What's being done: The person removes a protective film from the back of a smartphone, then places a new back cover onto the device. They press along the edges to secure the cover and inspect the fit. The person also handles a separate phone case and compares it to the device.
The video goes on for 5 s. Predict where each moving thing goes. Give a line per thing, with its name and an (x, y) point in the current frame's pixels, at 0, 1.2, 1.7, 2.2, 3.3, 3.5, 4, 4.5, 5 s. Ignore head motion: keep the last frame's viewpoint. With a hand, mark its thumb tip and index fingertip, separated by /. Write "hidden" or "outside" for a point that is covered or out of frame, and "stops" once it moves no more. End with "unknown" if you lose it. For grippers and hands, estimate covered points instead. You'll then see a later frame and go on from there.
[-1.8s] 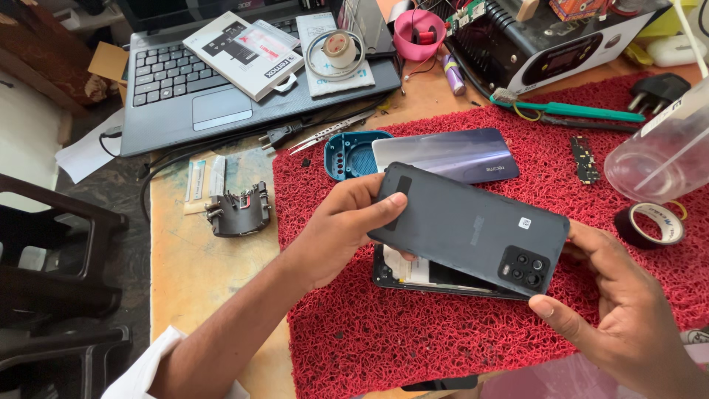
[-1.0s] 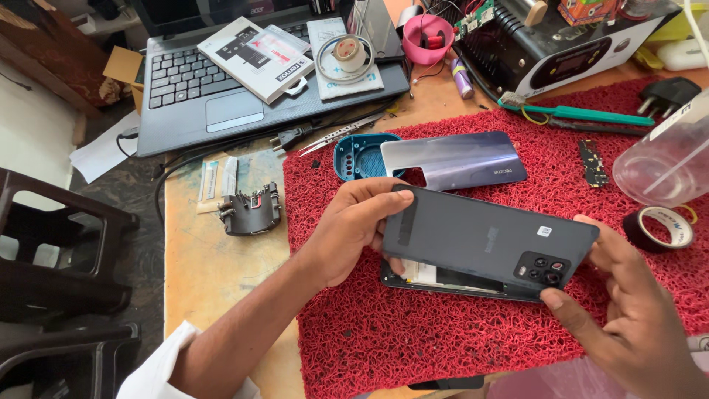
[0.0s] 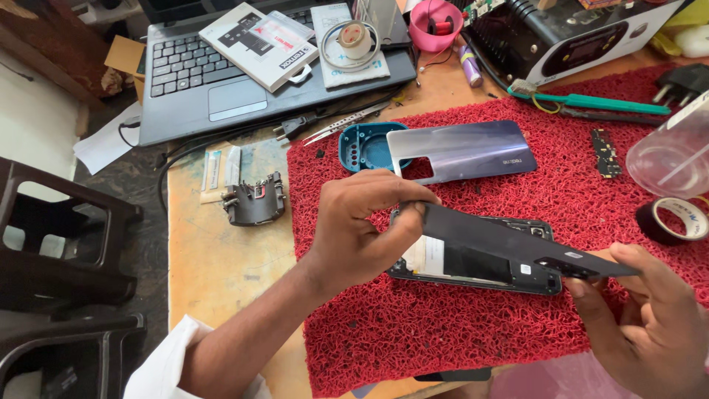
black phone back cover: (515, 241) (489, 244) (481, 243) (482, 245) (479, 248) (478, 249) (477, 249) (475, 256) (493, 282)
black smartphone body: (474, 262) (474, 262) (474, 262) (474, 262) (500, 247) (500, 248) (495, 248) (481, 261) (489, 292)
left hand: (413, 207)/(428, 201) (381, 273)/(427, 250) (376, 266)/(447, 223) (409, 272)/(449, 220) (408, 274)/(446, 217) (408, 273)/(443, 223) (424, 290)/(443, 221) (407, 266)/(427, 241) (440, 310)/(457, 297)
right hand: (578, 285)/(625, 239) (578, 252)/(559, 237) (547, 291)/(544, 243) (544, 294)/(548, 248) (541, 296)/(536, 245) (540, 294)/(533, 244) (527, 296)/(527, 244) (536, 283)/(529, 244) (491, 299)/(511, 223)

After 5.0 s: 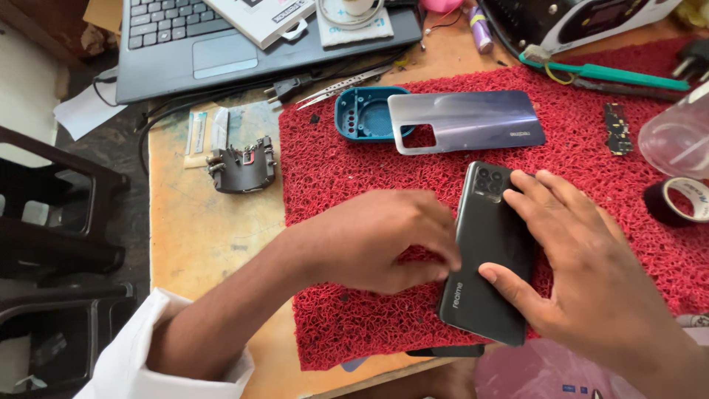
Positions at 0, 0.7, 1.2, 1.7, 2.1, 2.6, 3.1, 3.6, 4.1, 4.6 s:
black phone back cover: (492, 253) (482, 245) (477, 244) (476, 263) (463, 255) (483, 214) (481, 204) (497, 205) (509, 200) (506, 197)
black smartphone body: (492, 254) (477, 246) (469, 245) (468, 265) (456, 258) (478, 216) (478, 206) (496, 206) (513, 200) (512, 197)
left hand: (435, 279)/(454, 267) (433, 293)/(427, 252) (435, 305)/(437, 242) (427, 227)/(453, 202) (391, 225)/(434, 214) (408, 239)/(442, 215) (441, 230)/(439, 215) (468, 230)/(447, 203) (478, 223)/(485, 188) (492, 240)/(513, 200)
right hand: (489, 270)/(515, 192) (473, 318)/(510, 186) (472, 314)/(511, 189) (488, 332)/(474, 204) (490, 331)/(468, 287) (520, 261)/(512, 240) (514, 259)/(491, 231) (563, 237)/(531, 215) (558, 239)/(548, 191) (559, 240)/(578, 170)

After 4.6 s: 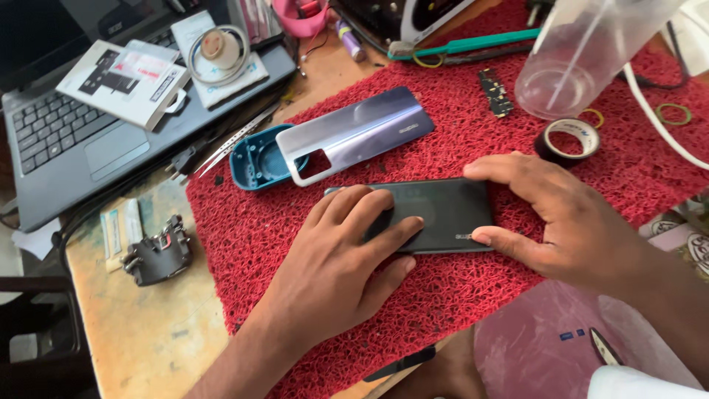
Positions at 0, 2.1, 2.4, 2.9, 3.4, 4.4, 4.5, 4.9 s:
black phone back cover: (415, 216) (382, 215) (424, 210) (437, 239) (429, 243) (421, 235) (423, 236) (427, 242)
black smartphone body: (415, 218) (382, 216) (424, 211) (437, 241) (429, 245) (421, 237) (423, 238) (427, 244)
right hand: (477, 240)/(473, 170) (459, 182)/(445, 137) (480, 231)/(467, 178) (502, 265)/(488, 207) (508, 265)/(484, 215) (473, 279)/(471, 183) (472, 283)/(472, 181) (465, 293)/(469, 176)

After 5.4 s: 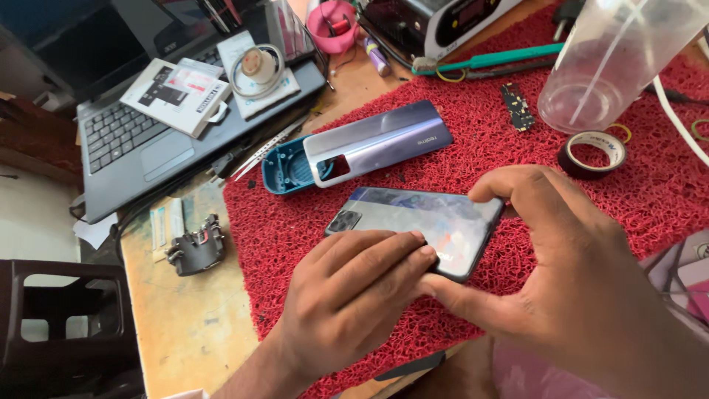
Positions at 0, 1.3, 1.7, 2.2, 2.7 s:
black phone back cover: (414, 227) (393, 220) (386, 217) (390, 216) (384, 222)
black smartphone body: (414, 229) (393, 222) (386, 220) (390, 218) (384, 224)
left hand: (421, 289)/(428, 252) (368, 266)/(402, 248) (376, 266)/(412, 261) (372, 276)/(408, 260) (388, 291)/(414, 270)
right hand: (439, 286)/(480, 189) (482, 212)/(458, 199) (485, 224)/(449, 210) (487, 227)/(449, 213) (490, 240)/(454, 227)

